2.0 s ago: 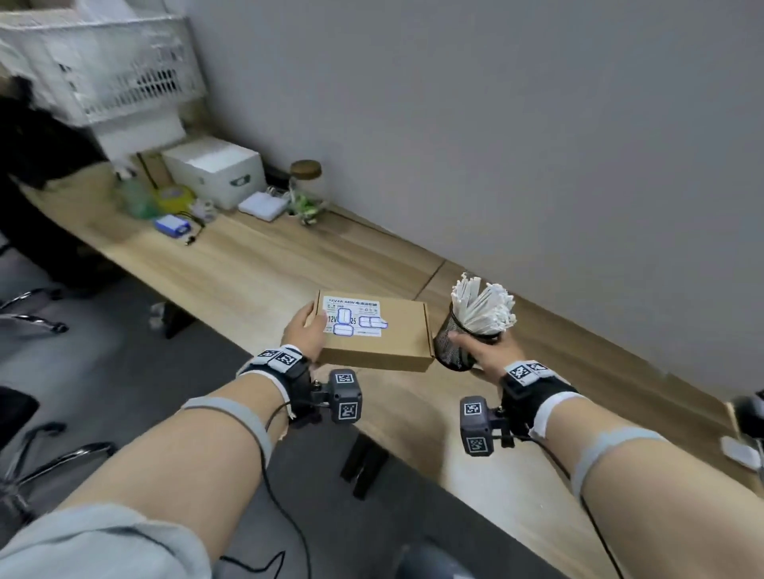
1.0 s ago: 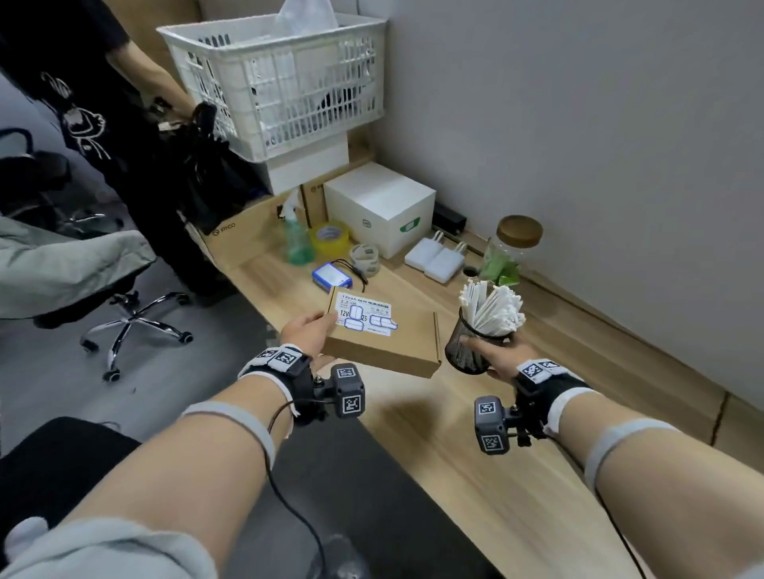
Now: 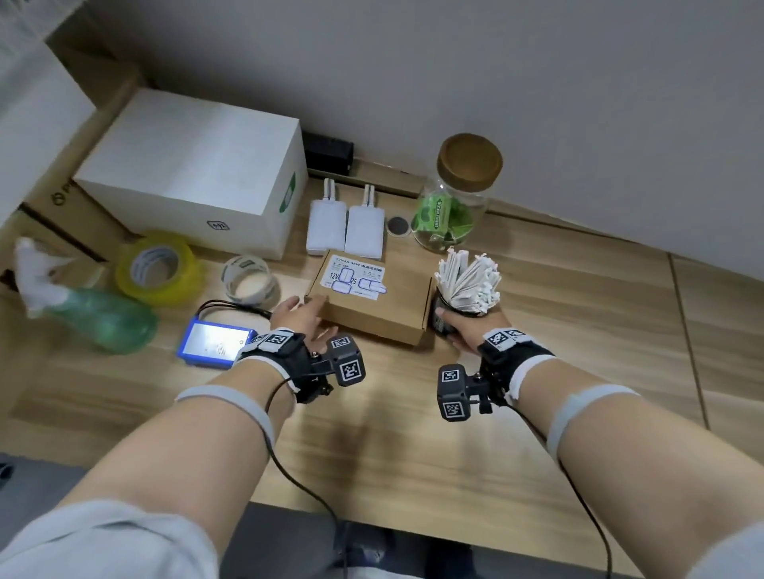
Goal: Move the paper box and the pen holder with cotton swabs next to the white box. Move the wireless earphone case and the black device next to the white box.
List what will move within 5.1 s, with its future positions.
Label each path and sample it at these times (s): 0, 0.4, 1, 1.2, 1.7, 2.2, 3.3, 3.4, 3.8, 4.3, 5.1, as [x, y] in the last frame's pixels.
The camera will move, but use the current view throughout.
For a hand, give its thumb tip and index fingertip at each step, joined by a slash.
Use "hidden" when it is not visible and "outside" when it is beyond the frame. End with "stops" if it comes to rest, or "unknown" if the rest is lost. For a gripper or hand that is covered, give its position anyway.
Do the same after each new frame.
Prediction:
flat brown cardboard box with label: [371, 295] [358, 287] [354, 292] stops
flat black device with buttons: outside outside outside outside outside outside outside outside outside outside [741, 483]
left hand: [331, 296]/[311, 298] [318, 300]/[313, 310] [422, 317]/[403, 317] [611, 362]/[608, 369] outside outside outside outside outside outside outside
right hand: [436, 314]/[452, 307] [427, 298]/[445, 296] [568, 347]/[584, 326] outside outside outside outside outside outside outside outside

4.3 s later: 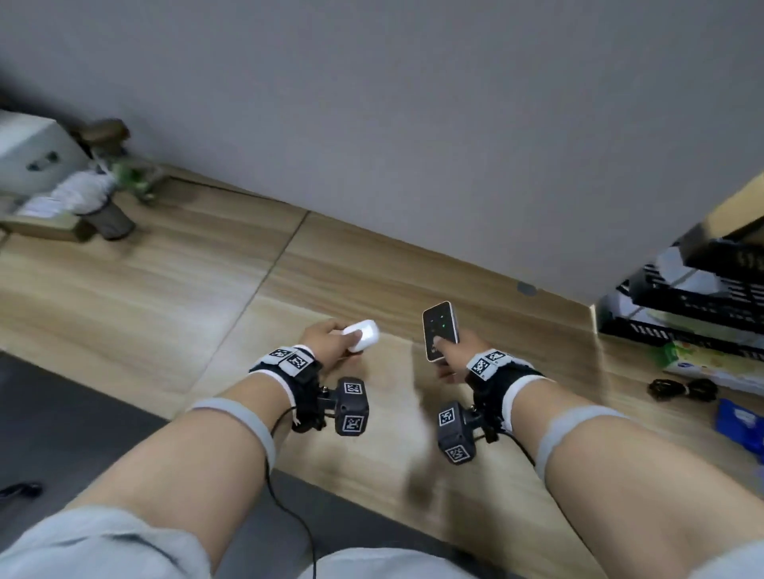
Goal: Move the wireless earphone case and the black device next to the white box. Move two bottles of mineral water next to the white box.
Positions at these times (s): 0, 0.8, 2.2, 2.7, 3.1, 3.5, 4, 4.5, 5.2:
white earphone case: [362, 334] [1, 339] [33, 254] [23, 243] stops
flat black device with buttons: [441, 330] [108, 293] [55, 251] stops
left hand: [360, 335]/[354, 332] outside [8, 247]/[14, 250] [22, 243]/[22, 244] unknown
right hand: [434, 339]/[435, 349] [99, 305]/[99, 303] [60, 250]/[67, 243] [63, 246]/[82, 241] [157, 278]/[170, 271] [313, 457]/[313, 438] outside outside outside

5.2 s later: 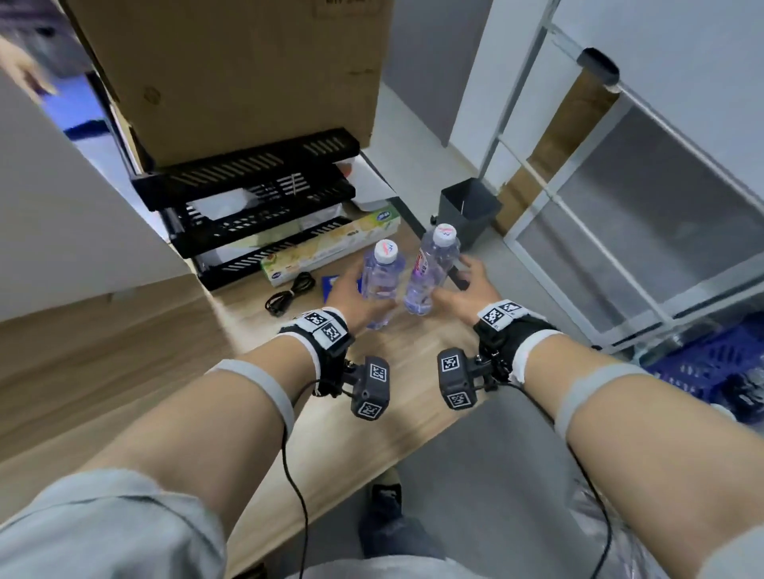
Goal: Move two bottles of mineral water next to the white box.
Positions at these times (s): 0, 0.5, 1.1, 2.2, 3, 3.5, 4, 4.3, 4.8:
clear water bottle with white cap: [380, 281] [360, 298] outside hidden hidden hidden hidden hidden hidden
clear water bottle with white cap: [431, 270] [398, 289] [119, 458] outside hidden hidden hidden hidden hidden
left hand: [399, 305]/[372, 269] [382, 318]/[351, 276] outside unknown
right hand: [427, 294]/[457, 263] [381, 306]/[396, 280] [78, 496]/[89, 433] unknown

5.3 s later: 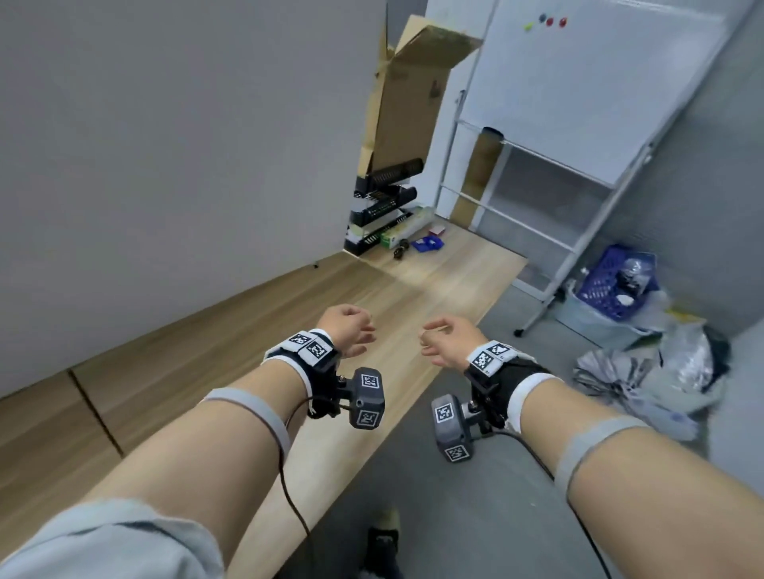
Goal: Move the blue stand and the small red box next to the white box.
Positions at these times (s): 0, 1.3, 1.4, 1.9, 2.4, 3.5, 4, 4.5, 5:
blue plastic stand: [427, 244] [427, 244] [427, 244] [427, 244] [434, 244] [424, 264] [423, 270] [448, 283] [426, 363]
small red and white box: [437, 230] [437, 230] [437, 230] [437, 230] [436, 228] [437, 227] [438, 239] [447, 265] [403, 334]
left hand: [369, 316]/[372, 317] [463, 237]/[464, 237] [464, 238]/[463, 237] [449, 235]/[437, 237] [439, 249]/[427, 242] [428, 267]/[413, 269] [424, 275]/[411, 280] [436, 291]/[422, 299] [391, 376]/[374, 395]
right hand: [419, 336]/[423, 332] [506, 243]/[503, 244] [506, 239]/[503, 240] [477, 234]/[467, 230] [448, 239]/[434, 227] [444, 249]/[433, 240] [447, 252]/[432, 243] [444, 281]/[428, 276] [395, 349]/[369, 354]

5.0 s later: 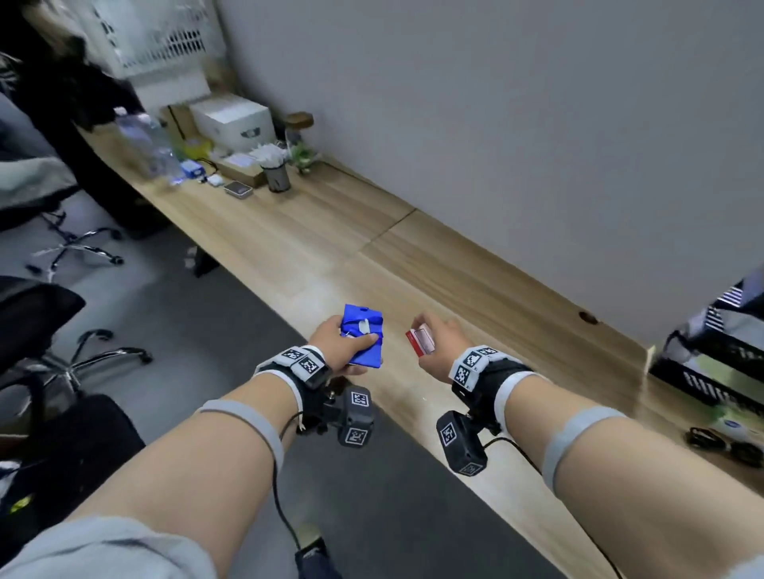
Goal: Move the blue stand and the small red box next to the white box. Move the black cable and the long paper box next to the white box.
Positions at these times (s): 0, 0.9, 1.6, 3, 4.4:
blue plastic stand: [362, 334] [192, 210] [178, 196] [195, 191] [195, 191]
small red and white box: [420, 340] [255, 216] [225, 205] stops
left hand: [377, 337]/[364, 330] [192, 211]/[193, 209] [170, 200]/[172, 195] [287, 204]/[289, 204] [656, 441]/[664, 444]
right hand: [427, 360]/[414, 332] [253, 220]/[249, 210] [220, 205]/[230, 201] [299, 236]/[321, 236] [725, 578]/outside

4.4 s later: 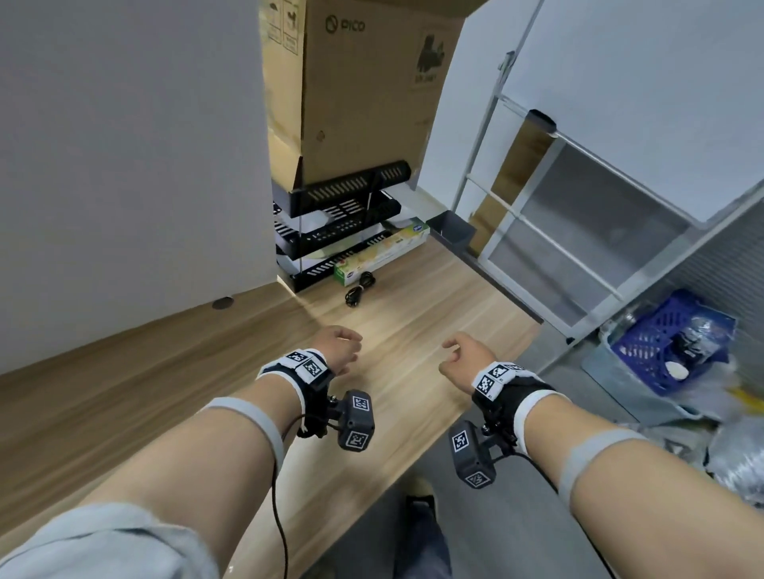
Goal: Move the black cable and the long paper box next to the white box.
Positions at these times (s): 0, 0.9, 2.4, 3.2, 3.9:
coiled black cable: [359, 289] [356, 286] outside hidden hidden
long yellow-green paper box: [382, 252] [385, 247] outside outside outside
left hand: [359, 345]/[362, 341] [357, 294]/[350, 288] outside unknown
right hand: [444, 366]/[445, 349] [398, 259]/[385, 239] outside unknown

